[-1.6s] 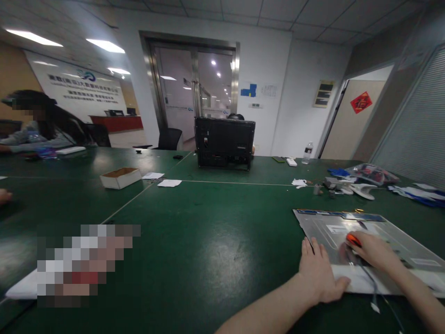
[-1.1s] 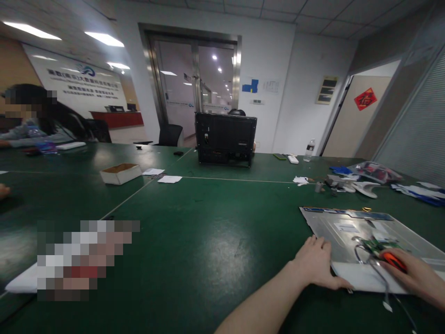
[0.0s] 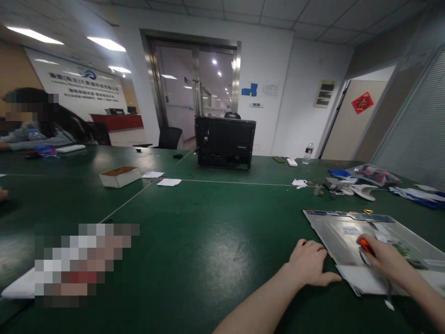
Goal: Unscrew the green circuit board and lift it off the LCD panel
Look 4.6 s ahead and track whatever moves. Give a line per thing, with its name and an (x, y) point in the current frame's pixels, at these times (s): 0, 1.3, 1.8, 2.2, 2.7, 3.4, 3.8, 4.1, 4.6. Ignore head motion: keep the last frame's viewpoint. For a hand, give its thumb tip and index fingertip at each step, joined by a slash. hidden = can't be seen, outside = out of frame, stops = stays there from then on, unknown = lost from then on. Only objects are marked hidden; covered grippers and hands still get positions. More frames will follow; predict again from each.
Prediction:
silver LCD panel: (377, 250) hidden (372, 258) (315, 271) (266, 279) (229, 277) (222, 274) stops
green circuit board: (393, 249) (393, 249) (393, 249) (393, 249) (393, 249) (237, 293) (227, 290) stops
orange and black screwdriver: (366, 245) hidden (332, 270) (237, 313) (246, 299) (260, 276) (256, 274) (249, 278) (251, 282)

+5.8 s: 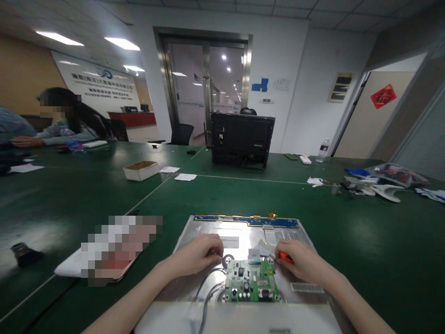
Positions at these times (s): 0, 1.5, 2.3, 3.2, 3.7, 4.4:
orange and black screwdriver: (285, 257) (282, 269) (285, 262) (239, 240) (278, 253) (281, 263)
left hand: (220, 258)/(220, 261) (208, 303)/(215, 305) (223, 244)/(225, 246) (217, 248)/(220, 246) (221, 278)/(239, 264) (223, 279)/(239, 265)
right hand: (280, 259)/(278, 263) (279, 273)/(277, 278) (280, 265)/(277, 270) (238, 245)/(233, 244) (279, 260)/(263, 250) (280, 273)/(260, 265)

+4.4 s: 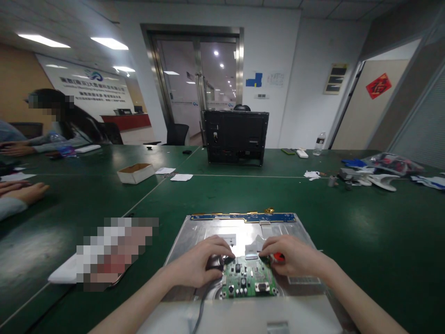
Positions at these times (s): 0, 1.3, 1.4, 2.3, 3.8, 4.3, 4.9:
green circuit board: (248, 276) (247, 248) (247, 249) (246, 277) stops
orange and black screwdriver: (278, 257) (280, 248) (280, 249) (276, 257) (272, 256) stops
left hand: (220, 276)/(236, 262) (225, 253)/(222, 264) (226, 257)/(223, 269) (220, 275)/(233, 258) (219, 275)/(232, 260) (226, 270)/(233, 258) (224, 274)/(233, 262)
right hand: (277, 267)/(257, 261) (266, 250)/(273, 261) (268, 255)/(268, 263) (271, 289)/(259, 257) (260, 269)/(261, 260) stops

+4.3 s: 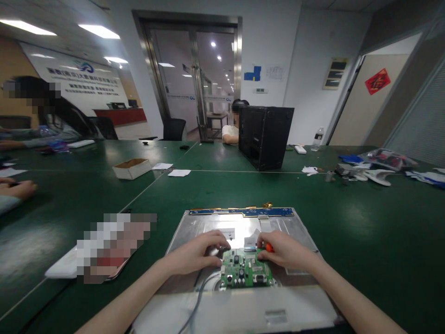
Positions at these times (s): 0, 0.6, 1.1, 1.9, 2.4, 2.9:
green circuit board: (245, 268) (247, 269) (247, 269) (254, 259) stops
orange and black screwdriver: (269, 248) (270, 249) (289, 231) (289, 224) (263, 212) (264, 217)
left hand: (225, 263)/(231, 252) (223, 267)/(231, 255) (223, 268)/(231, 253) (226, 232)/(230, 225) (234, 229)/(234, 223) (231, 226)/(235, 229)
right hand: (258, 257)/(258, 252) (259, 260)/(259, 252) (272, 236)/(270, 233) (287, 207)/(286, 217) (266, 199)/(265, 206) (266, 203)/(265, 210)

